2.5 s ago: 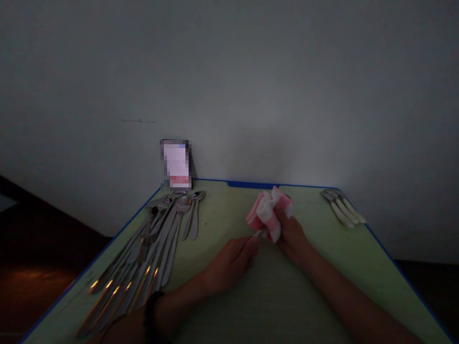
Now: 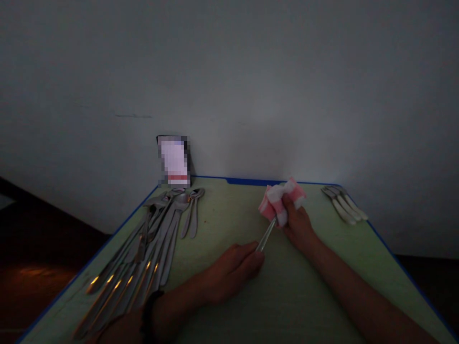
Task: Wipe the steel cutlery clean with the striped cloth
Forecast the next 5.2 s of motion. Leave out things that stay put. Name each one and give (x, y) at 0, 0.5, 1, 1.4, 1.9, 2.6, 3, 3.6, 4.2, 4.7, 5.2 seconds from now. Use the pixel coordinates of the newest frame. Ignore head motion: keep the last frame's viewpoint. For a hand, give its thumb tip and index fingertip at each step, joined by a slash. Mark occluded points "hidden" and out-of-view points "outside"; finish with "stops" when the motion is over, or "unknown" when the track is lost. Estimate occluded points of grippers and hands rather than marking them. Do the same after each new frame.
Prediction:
left hand: (262, 252)/(257, 274) (263, 246)/(258, 269) (263, 248)/(258, 270) (264, 251)/(258, 272) (263, 249)/(257, 272) (259, 249)/(251, 273) (258, 245)/(249, 268) (261, 246)/(254, 267) (261, 250)/(251, 277) (262, 246)/(253, 272) (262, 244)/(253, 265)

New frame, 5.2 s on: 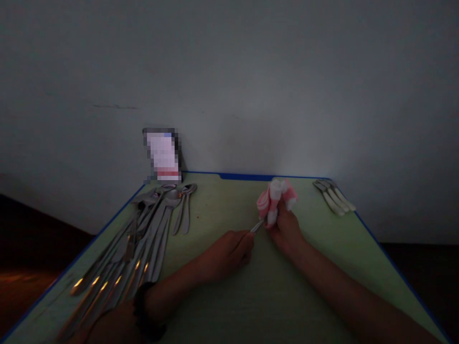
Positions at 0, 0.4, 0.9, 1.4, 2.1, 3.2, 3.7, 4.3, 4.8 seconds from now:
pink and white striped cloth: (275, 200) (273, 197) (266, 245) (292, 228) (290, 233) (287, 243) (282, 248) (275, 253) (277, 248)
steel spoon: (260, 224) (264, 220) (255, 228) (262, 223) (263, 226) (262, 235) (259, 236) (254, 237) (251, 235)
left hand: (256, 238)/(247, 258) (253, 231)/(253, 251) (245, 222)/(250, 221) (238, 217)/(246, 221) (249, 233)/(256, 219) (255, 251)/(258, 223) (253, 251)/(259, 225) (250, 238)/(255, 245) (242, 228)/(246, 250)
right hand: (277, 195)/(272, 205) (276, 194)/(265, 197) (259, 242)/(271, 249) (285, 226)/(297, 234) (285, 231)/(291, 234) (283, 238)/(293, 243) (279, 244)/(287, 247) (265, 247)/(282, 252) (274, 247)/(268, 233)

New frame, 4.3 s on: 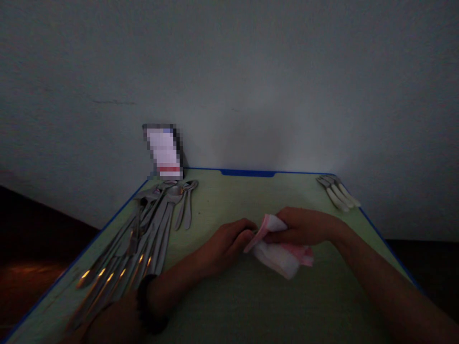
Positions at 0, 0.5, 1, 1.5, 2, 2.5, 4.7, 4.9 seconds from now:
pink and white striped cloth: (278, 248) (279, 243) (254, 242) (299, 249) (278, 259) (289, 245) hidden (297, 248)
steel spoon: (256, 232) (254, 231) (256, 229) (259, 228) (248, 231) (258, 224) (266, 225) (264, 229)
left hand: (253, 233)/(257, 240) (244, 223)/(249, 245) (241, 221)/(248, 240) (246, 229)/(245, 242) (245, 224)/(239, 248) (243, 217)/(241, 239) (245, 226)/(242, 241) (248, 233)/(245, 242)
right hand: (268, 242)/(284, 247) (277, 242)/(270, 228) (255, 225)/(255, 234) (277, 228)/(285, 239) (258, 238)/(266, 247) (269, 227)/(278, 234) unknown

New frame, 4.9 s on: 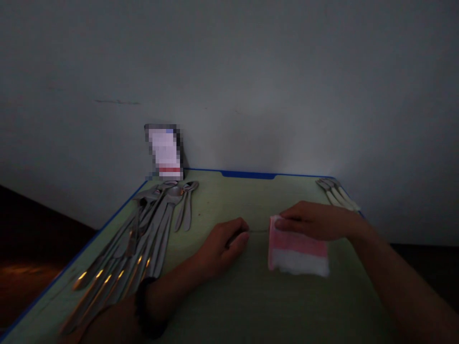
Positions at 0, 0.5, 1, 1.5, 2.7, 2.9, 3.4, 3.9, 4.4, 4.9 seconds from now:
pink and white striped cloth: (297, 250) (267, 261) (295, 249) (282, 244) (299, 263) (282, 271) (282, 267) (304, 252) (284, 259) (301, 246)
steel spoon: (264, 231) (249, 234) (260, 233) (254, 228) (259, 237) (248, 238) (250, 237) (262, 233) (253, 234) (265, 226)
left hand: (248, 235)/(245, 244) (249, 236)/(246, 245) (249, 234)/(242, 245) (243, 223)/(238, 240) (246, 234)/(242, 249) (247, 239)/(242, 252) (251, 243)/(245, 250) (244, 227)/(239, 248) (245, 225)/(237, 248) (241, 219)/(241, 242)
right hand: (276, 225)/(288, 240) (251, 244)/(257, 246) (269, 222)/(280, 233) (274, 232)/(282, 236) (272, 240)/(291, 254) (261, 246)/(278, 258) (261, 246)/(268, 255) (278, 236)/(289, 245) (265, 239)/(271, 248) (279, 229)/(286, 236)

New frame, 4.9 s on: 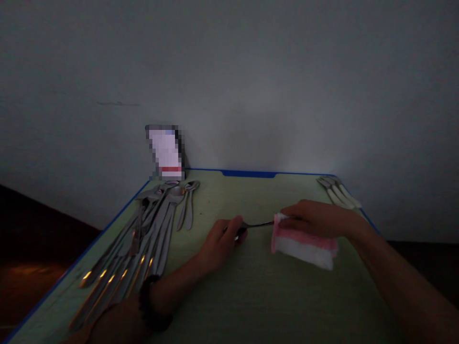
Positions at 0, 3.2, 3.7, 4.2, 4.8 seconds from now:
pink and white striped cloth: (303, 243) (267, 201) (279, 191) (265, 205) (279, 192)
steel spoon: (267, 224) (260, 226) (267, 223) (259, 231) (267, 225)
left hand: (242, 217)/(243, 240) (263, 234)/(256, 253) (265, 240)/(254, 260) (264, 236)/(258, 255) (262, 240)/(251, 267)
right hand: (281, 227)/(287, 234) (273, 202)/(266, 201) (283, 191)/(279, 202) (272, 207)/(260, 216) (281, 194)/(276, 193)

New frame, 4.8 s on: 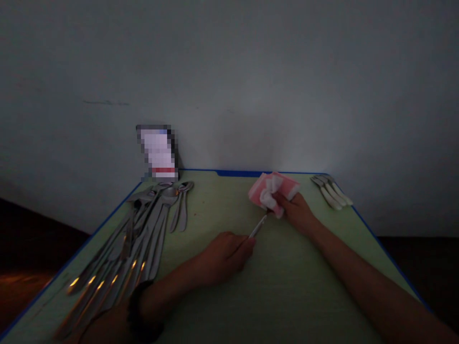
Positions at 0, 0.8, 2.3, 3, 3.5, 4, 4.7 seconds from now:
pink and white striped cloth: (272, 192) hidden (284, 187) (263, 205) (283, 185) (269, 203) (270, 200)
left hand: (255, 240)/(244, 267) (254, 237)/(244, 261) (255, 237)/(249, 257) (254, 235)/(247, 254) (254, 237)/(244, 263) (254, 236)/(246, 255) (245, 247)/(247, 251)

